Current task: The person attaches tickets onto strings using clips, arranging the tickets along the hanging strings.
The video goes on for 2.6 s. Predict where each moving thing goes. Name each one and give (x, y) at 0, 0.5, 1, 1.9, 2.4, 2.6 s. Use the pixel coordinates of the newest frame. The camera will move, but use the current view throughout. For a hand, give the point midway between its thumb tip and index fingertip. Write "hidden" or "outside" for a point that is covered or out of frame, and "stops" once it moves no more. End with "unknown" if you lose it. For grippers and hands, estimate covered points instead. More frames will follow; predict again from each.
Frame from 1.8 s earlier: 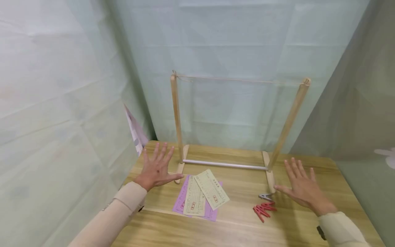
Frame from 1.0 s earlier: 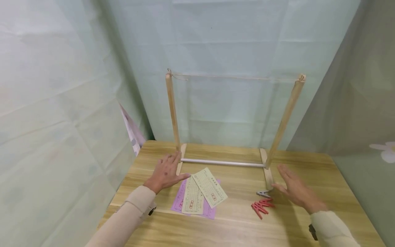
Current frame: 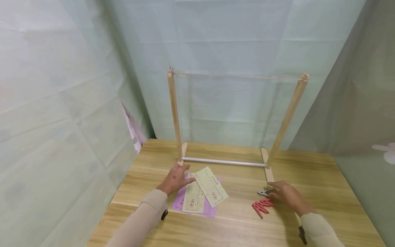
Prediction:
gray clip: (264, 193) (263, 192) (262, 192) (266, 187) (265, 184) (264, 183)
right hand: (263, 190) (261, 193) (259, 194) (261, 185) (261, 183) (260, 182)

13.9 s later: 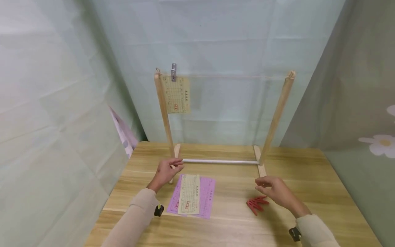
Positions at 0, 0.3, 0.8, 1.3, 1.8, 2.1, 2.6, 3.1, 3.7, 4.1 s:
yellow paper ticket: (189, 194) (189, 194) (189, 194) (190, 194) (189, 195) (188, 195) (192, 193) (194, 187) (198, 169) (201, 154)
red clip: (261, 200) (261, 200) (261, 200) (260, 199) (261, 197) (260, 194) (258, 186) (259, 177) (257, 163) (254, 146)
left hand: (176, 164) (176, 170) (176, 175) (177, 176) (178, 177) (179, 177) (179, 174) (182, 170) (184, 155) (185, 141)
right hand: (249, 186) (252, 197) (259, 199) (259, 200) (260, 200) (259, 196) (257, 185) (254, 174) (251, 160) (248, 143)

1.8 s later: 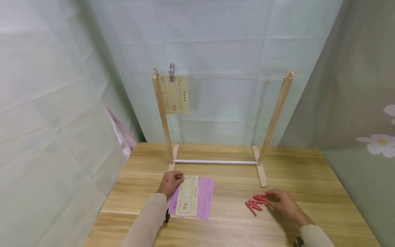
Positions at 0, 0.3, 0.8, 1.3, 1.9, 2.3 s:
yellow paper ticket: (188, 196) (187, 196) (191, 194) (193, 188) (197, 170) (200, 155)
red clip: (260, 198) (259, 194) (257, 186) (258, 177) (256, 164) (252, 146)
left hand: (177, 178) (178, 178) (178, 175) (181, 171) (183, 156) (183, 142)
right hand: (259, 200) (258, 196) (256, 185) (253, 174) (250, 161) (247, 143)

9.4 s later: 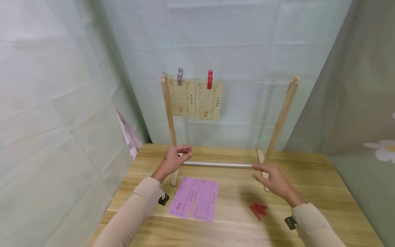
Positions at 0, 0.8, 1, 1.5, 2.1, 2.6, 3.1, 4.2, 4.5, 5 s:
purple paper ticket: (185, 197) (185, 197) (185, 197) (185, 197) (185, 197) (185, 197) (185, 197) (191, 181) (190, 179) (190, 172)
red clip: (260, 208) (260, 208) (260, 208) (260, 208) (260, 208) (260, 207) (261, 206) (261, 195) (262, 190) (264, 180)
left hand: (185, 152) (181, 173) (180, 175) (179, 178) (179, 178) (179, 178) (179, 178) (180, 166) (180, 165) (182, 156)
right hand: (246, 173) (254, 194) (255, 200) (258, 207) (258, 211) (259, 211) (259, 208) (258, 193) (259, 187) (260, 177)

